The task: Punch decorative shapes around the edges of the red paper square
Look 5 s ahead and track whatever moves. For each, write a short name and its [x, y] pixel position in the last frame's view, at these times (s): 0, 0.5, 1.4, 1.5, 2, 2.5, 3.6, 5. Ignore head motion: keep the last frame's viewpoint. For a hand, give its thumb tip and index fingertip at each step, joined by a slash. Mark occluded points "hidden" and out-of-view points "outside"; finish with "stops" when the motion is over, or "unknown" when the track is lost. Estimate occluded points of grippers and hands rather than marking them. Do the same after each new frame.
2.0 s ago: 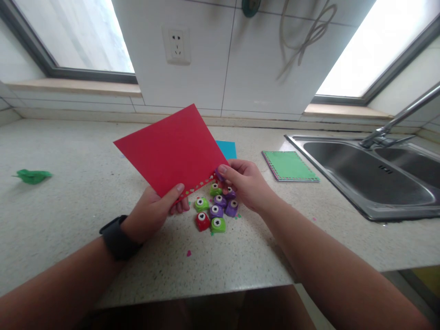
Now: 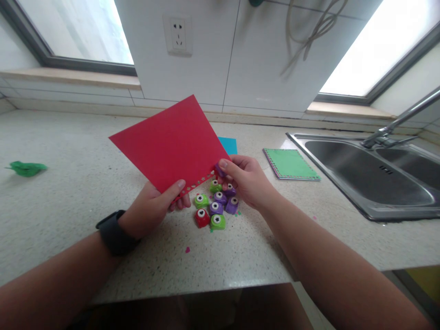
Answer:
red paper square: [171, 146] [170, 146] [173, 149] [173, 149] [172, 148] [173, 148] [170, 147] [184, 148]
left hand: [187, 179]/[187, 200] [185, 179]/[187, 201] [186, 180]/[187, 202] [185, 180]/[187, 203] [185, 180]/[186, 204] [186, 180]/[187, 203] [185, 179]/[187, 202] [178, 174]/[178, 193]
right hand: [218, 160]/[216, 170] [220, 157]/[222, 163] [219, 158]/[223, 168] [219, 158]/[223, 168] [218, 159]/[224, 168] [217, 159]/[224, 169] [223, 154]/[226, 165] unknown

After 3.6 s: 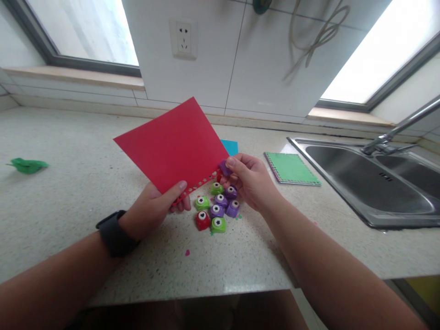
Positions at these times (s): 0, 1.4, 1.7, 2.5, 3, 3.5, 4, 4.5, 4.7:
red paper square: [173, 148] [187, 150] [189, 151] [200, 152] [199, 149] [177, 159] [154, 151] stops
left hand: [187, 181]/[188, 205] [181, 176]/[179, 195] [181, 176]/[182, 193] [186, 180]/[176, 207] [185, 185]/[181, 204] [193, 187]/[182, 212] [181, 175]/[177, 205] stops

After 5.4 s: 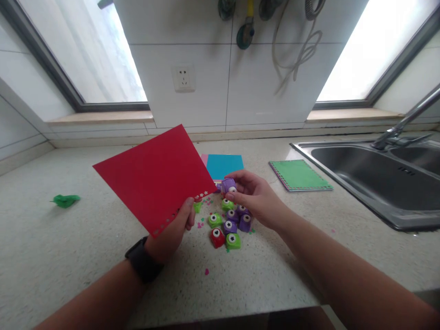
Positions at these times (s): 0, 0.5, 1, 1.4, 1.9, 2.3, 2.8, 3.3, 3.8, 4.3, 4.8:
red paper square: [157, 178] [154, 175] [155, 176] [155, 174] [158, 176] [164, 177] [169, 180] stops
purple craft punch: [229, 187] [223, 193] [222, 194] [221, 197] [221, 194] [218, 197] stops
left hand: [191, 196]/[187, 225] [191, 195]/[188, 223] [191, 196]/[189, 223] [190, 196]/[188, 223] [193, 199]/[189, 224] [195, 201]/[188, 226] [197, 202]/[190, 227] stops
right hand: [225, 196]/[227, 180] [215, 207]/[220, 188] [215, 208]/[218, 190] [214, 211]/[218, 194] [214, 204]/[215, 190] [213, 200]/[212, 196] [213, 197]/[212, 197] [214, 196]/[213, 198] [215, 197]/[216, 202] [216, 194]/[219, 201] [215, 195]/[220, 203]

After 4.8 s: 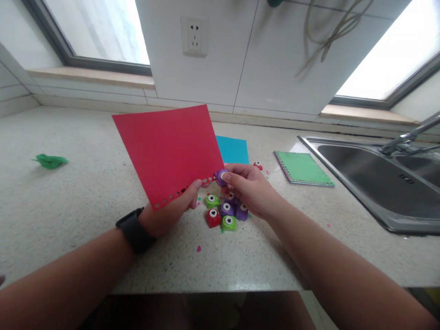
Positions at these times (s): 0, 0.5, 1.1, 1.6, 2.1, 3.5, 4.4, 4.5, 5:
red paper square: [172, 153] [172, 153] [170, 153] [170, 153] [170, 153] [174, 153] [202, 162] [203, 162] [212, 143]
purple craft punch: [222, 177] [222, 178] [222, 177] [221, 178] [221, 178] [238, 176] hidden hidden hidden
left hand: [199, 181]/[190, 205] [200, 181]/[190, 206] [200, 181]/[189, 207] [200, 182]/[190, 207] [201, 184]/[190, 206] [192, 177]/[199, 199] [192, 191]/[185, 199] [192, 191]/[186, 200] [192, 182]/[195, 195]
right hand: [219, 174]/[222, 184] [218, 174]/[219, 180] [219, 174]/[220, 181] [218, 174]/[220, 182] [218, 175]/[222, 182] [236, 176]/[236, 174] [248, 162]/[241, 173] [250, 157]/[241, 172] [243, 157]/[241, 164]

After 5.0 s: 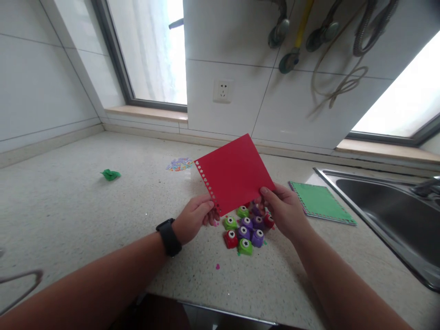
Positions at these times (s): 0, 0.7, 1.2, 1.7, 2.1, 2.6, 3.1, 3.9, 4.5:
red paper square: [234, 174] [239, 169] [235, 172] [231, 177] [224, 171] [225, 171] [215, 164] [209, 167] [199, 177]
red craft punch: [244, 201] [244, 201] [244, 201] [244, 201] [244, 201] [245, 200] [262, 184] [284, 184] [297, 190]
left hand: [216, 204]/[218, 216] [213, 202]/[218, 215] [212, 200]/[215, 217] [218, 204]/[213, 219] [215, 197]/[211, 218] [216, 197]/[212, 216] [214, 195]/[210, 215] [216, 197]/[212, 221] [216, 199]/[212, 223]
right hand: [260, 188]/[258, 194] [261, 190]/[259, 193] [259, 192]/[257, 195] [258, 193]/[256, 199] [264, 186]/[263, 191] [245, 199]/[247, 198] [267, 184]/[269, 181] [274, 193]/[286, 180] [278, 201]/[297, 184]

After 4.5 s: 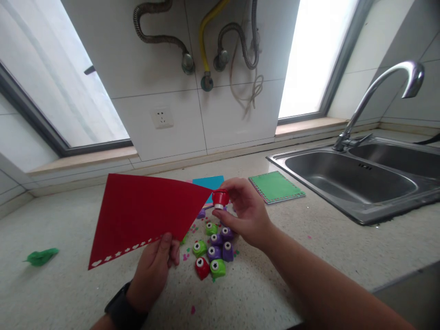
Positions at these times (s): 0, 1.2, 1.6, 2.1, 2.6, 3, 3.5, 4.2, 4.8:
red paper square: [146, 215] [166, 198] [175, 196] [175, 195] [172, 195] [171, 196] [169, 200] [178, 221] [176, 220]
red craft punch: [220, 199] [205, 208] [188, 226] [180, 237] [178, 240] stops
right hand: [213, 215]/[223, 192] [205, 212]/[203, 204] [191, 225]/[191, 226] [184, 233]/[189, 236] [181, 236]/[187, 239] stops

